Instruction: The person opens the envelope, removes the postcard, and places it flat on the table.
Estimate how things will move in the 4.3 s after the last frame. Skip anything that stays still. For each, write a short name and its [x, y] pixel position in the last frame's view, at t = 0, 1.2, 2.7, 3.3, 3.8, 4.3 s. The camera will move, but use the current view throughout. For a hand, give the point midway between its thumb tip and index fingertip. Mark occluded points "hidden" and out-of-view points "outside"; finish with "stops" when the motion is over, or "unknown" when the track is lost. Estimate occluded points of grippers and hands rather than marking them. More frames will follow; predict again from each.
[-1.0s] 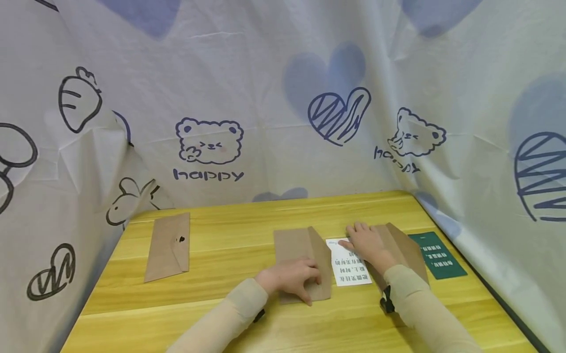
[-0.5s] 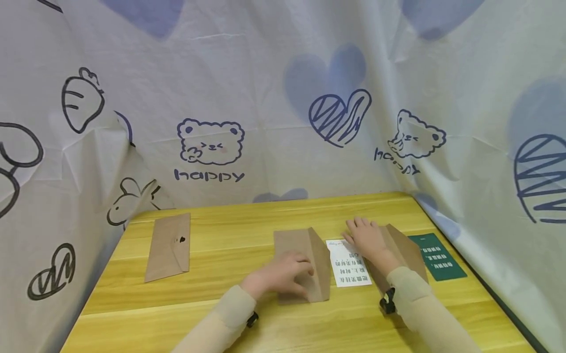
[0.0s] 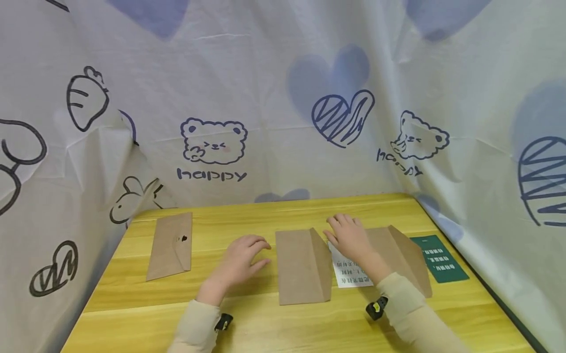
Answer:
brown paper envelope with heart clasp: [171, 245] [172, 243] [190, 258] [202, 266] [206, 271] [206, 271]
left hand: [270, 250] [171, 249] [186, 279] [195, 275] [202, 277] [203, 275]
right hand: [322, 224] [230, 263] [203, 285] unknown

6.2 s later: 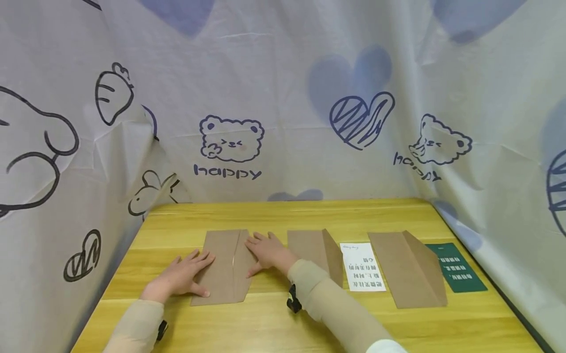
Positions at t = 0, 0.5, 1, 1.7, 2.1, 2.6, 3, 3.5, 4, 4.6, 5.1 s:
left hand: [215, 270] [221, 272] [234, 283] [239, 286] [239, 284] [238, 289] [234, 289] stops

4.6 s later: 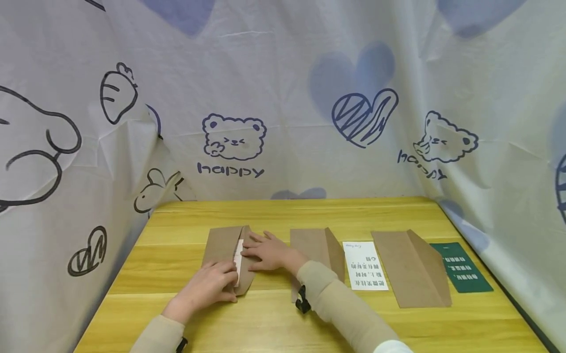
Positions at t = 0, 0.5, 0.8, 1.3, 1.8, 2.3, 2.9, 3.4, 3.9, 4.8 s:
white postcard with red stripe: [237, 260] [236, 261] [237, 260] [243, 262] [245, 261] [245, 262] [243, 264] [254, 260] [270, 261] [269, 264]
right hand: [244, 256] [237, 257] [239, 255] [249, 256] [250, 249] [251, 237] [250, 235] [261, 232] [273, 231] [274, 236]

